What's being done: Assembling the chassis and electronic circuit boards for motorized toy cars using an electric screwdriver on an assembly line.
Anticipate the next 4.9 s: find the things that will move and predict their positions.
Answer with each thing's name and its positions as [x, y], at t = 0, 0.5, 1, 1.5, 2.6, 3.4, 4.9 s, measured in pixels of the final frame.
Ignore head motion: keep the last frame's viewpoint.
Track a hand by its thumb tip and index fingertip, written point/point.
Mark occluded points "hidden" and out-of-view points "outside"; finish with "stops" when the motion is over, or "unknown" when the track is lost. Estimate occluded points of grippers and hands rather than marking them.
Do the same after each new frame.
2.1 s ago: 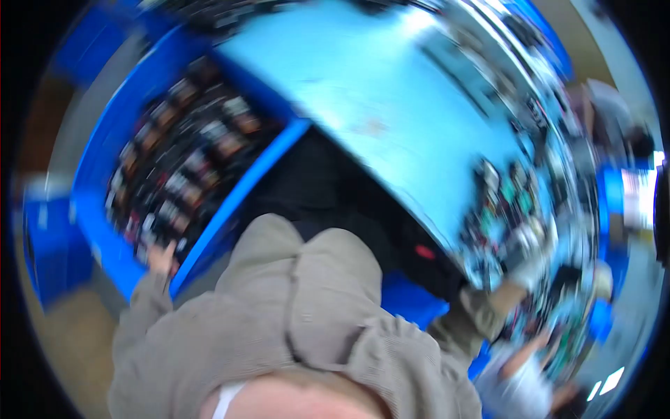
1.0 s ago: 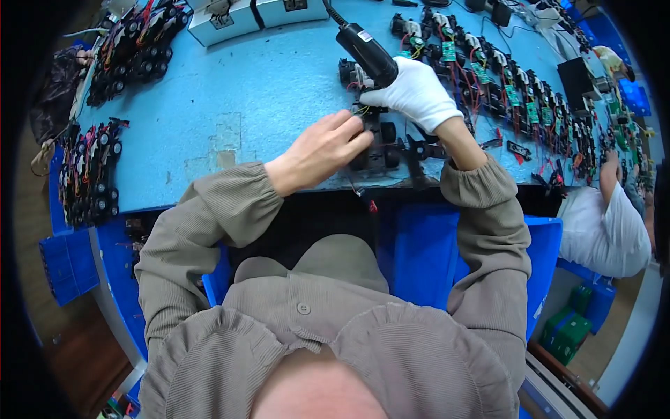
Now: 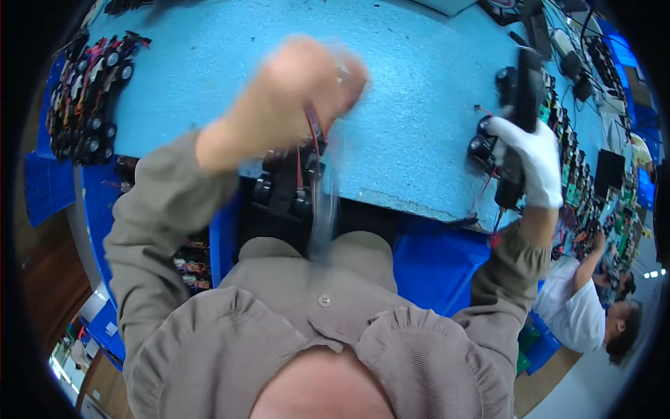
black electric screwdriver: [521, 120] [384, 100] [379, 74] [371, 73] hidden [463, 68] outside
black toy truck chassis with wired circuit board: [293, 168] [284, 98] [303, 95] [300, 90] [288, 88] [289, 91] [323, 93]
left hand: [352, 98]/[353, 79] [158, 72]/[155, 85] [261, 125]/[255, 117] [238, 110]/[236, 97] [234, 122]/[227, 103] [282, 108]/[282, 96] [318, 106]/[311, 81]
right hand: [496, 124]/[501, 122] [340, 118]/[358, 111] [330, 99]/[359, 68] [329, 100]/[352, 70] unknown

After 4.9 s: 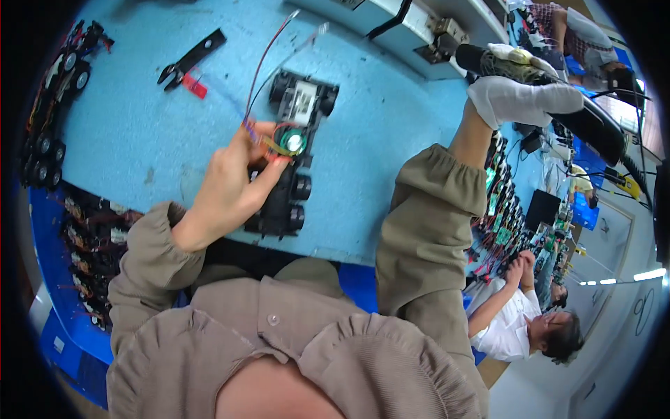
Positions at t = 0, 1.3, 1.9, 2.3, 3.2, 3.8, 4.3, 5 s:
black electric screwdriver: [544, 92] [412, 232] [514, 84] [443, 190] [409, 236] outside [512, 189] [444, 168]
black toy truck chassis with wired circuit board: [290, 155] [292, 160] [288, 172] [296, 171] [287, 169] [297, 171] [292, 173] [291, 174]
left hand: [282, 166]/[278, 136] [295, 167]/[278, 139] [292, 116]/[302, 94] [304, 113]/[314, 95] [290, 141]/[290, 111] [286, 163]/[283, 136] [299, 192]/[301, 144] [299, 190]/[298, 147]
right hand: [568, 94]/[533, 56] [474, 295]/[395, 164] [579, 111]/[506, 54] [526, 263]/[442, 159] [542, 233]/[421, 114] outside [593, 268]/[558, 170] [554, 271]/[432, 128]

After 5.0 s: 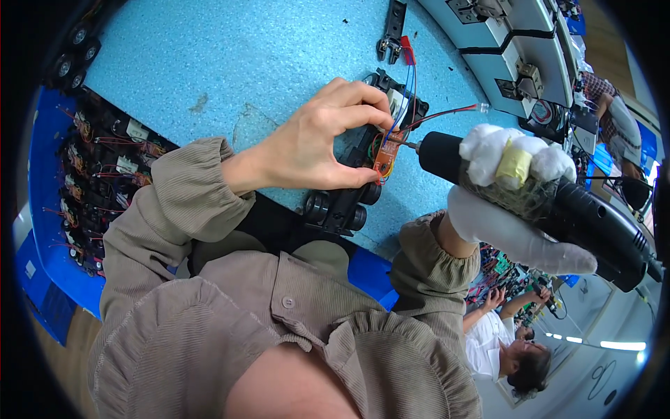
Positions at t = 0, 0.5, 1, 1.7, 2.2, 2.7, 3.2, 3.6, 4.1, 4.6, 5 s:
black electric screwdriver: [534, 201] [584, 149] [582, 39] [525, 224] [522, 237] [532, 225] [433, 169] [414, 145] [402, 137] [405, 139] [491, 204]
left hand: [366, 172]/[383, 130] [362, 175]/[382, 133] [360, 179]/[379, 133] [364, 173]/[390, 128] [369, 176]/[388, 127] [362, 172]/[391, 128] [366, 173]/[396, 152] [362, 155]/[385, 144] [344, 150]/[367, 142] [356, 154]/[365, 144] [359, 145]/[373, 117]
right hand: [579, 297]/[545, 172] [621, 239]/[586, 105] unknown

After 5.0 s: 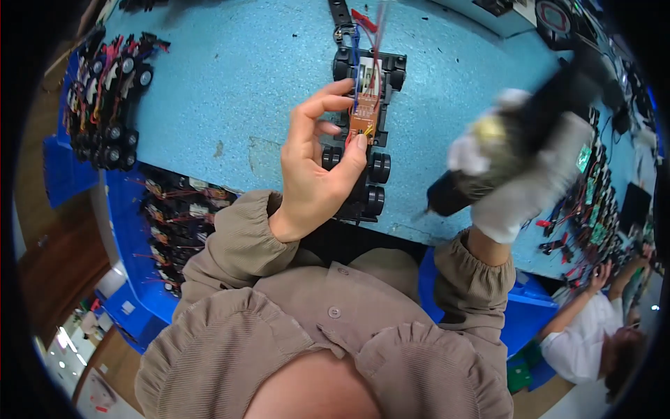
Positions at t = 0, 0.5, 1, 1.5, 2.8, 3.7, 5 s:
black electric screwdriver: [513, 141] [537, 137] [522, 118] [461, 107] [391, 72] [475, 142] [497, 114]
black toy truck chassis with wired circuit board: [363, 134] [365, 132] [362, 128] [358, 131] [353, 130] outside hidden
black toy truck chassis with wired circuit board: [546, 167] [546, 167] [546, 167] [546, 167] [546, 167] [546, 167] [470, 185]
left hand: [352, 134]/[346, 102] [366, 139]/[358, 91] [371, 140]/[365, 91] [374, 140]/[362, 92] [377, 138]/[365, 98] outside [429, 193]/[471, 174]

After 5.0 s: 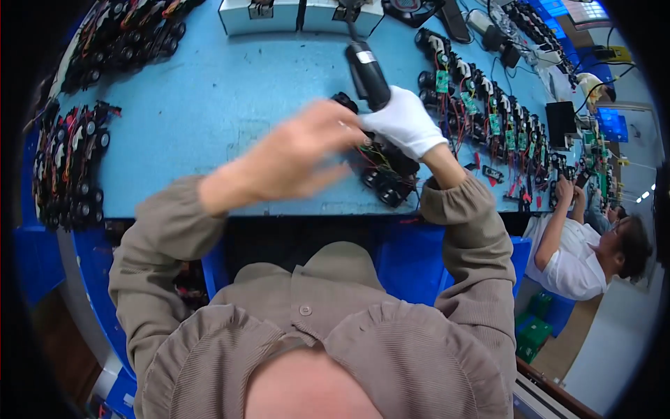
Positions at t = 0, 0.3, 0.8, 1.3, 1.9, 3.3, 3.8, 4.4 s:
black electric screwdriver: [374, 89] [351, 87] [348, 103] [345, 106] [349, 105] [413, 136] [464, 37] outside
black toy truck chassis with wired circuit board: [374, 150] [345, 139] [329, 157] [323, 162] [325, 159] [301, 153] [295, 158] [307, 152]
left hand: [335, 159]/[357, 128] [365, 203]/[382, 180] [274, 161]/[280, 160] [266, 124]/[267, 107] [297, 126]/[295, 112] [297, 164]/[296, 158] [291, 170]/[273, 153] [302, 161]/[286, 139]
right hand: [364, 117]/[373, 112] [341, 119]/[345, 109] [327, 126]/[332, 119] [323, 123]/[325, 116] [328, 117]/[333, 119] [421, 139]/[379, 113] [517, 44]/[461, 19] outside

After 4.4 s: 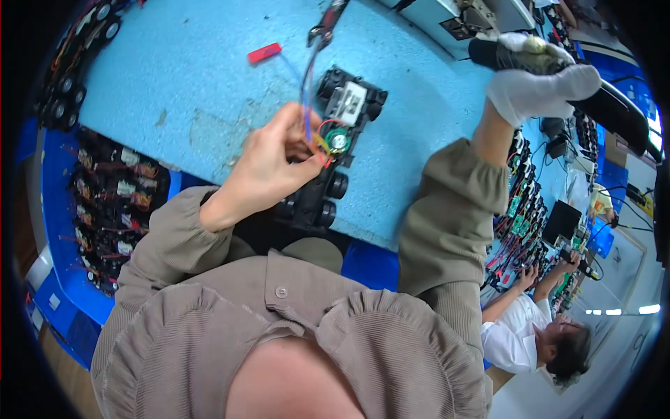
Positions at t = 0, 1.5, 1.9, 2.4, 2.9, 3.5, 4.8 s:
black electric screwdriver: [560, 84] [547, 190] [558, 60] [476, 199] [451, 207] [452, 157] outside
left hand: [322, 160]/[317, 125] [310, 150]/[293, 114] [338, 107]/[351, 93] [346, 105]/[357, 86] [348, 107]/[358, 91] [328, 113]/[335, 88] [334, 139]/[327, 117]
right hand: [580, 84]/[552, 52] [565, 263]/[547, 174] [582, 51]/[541, 34] [537, 273]/[477, 169] [464, 236]/[408, 142] [426, 183]/[389, 109] unknown

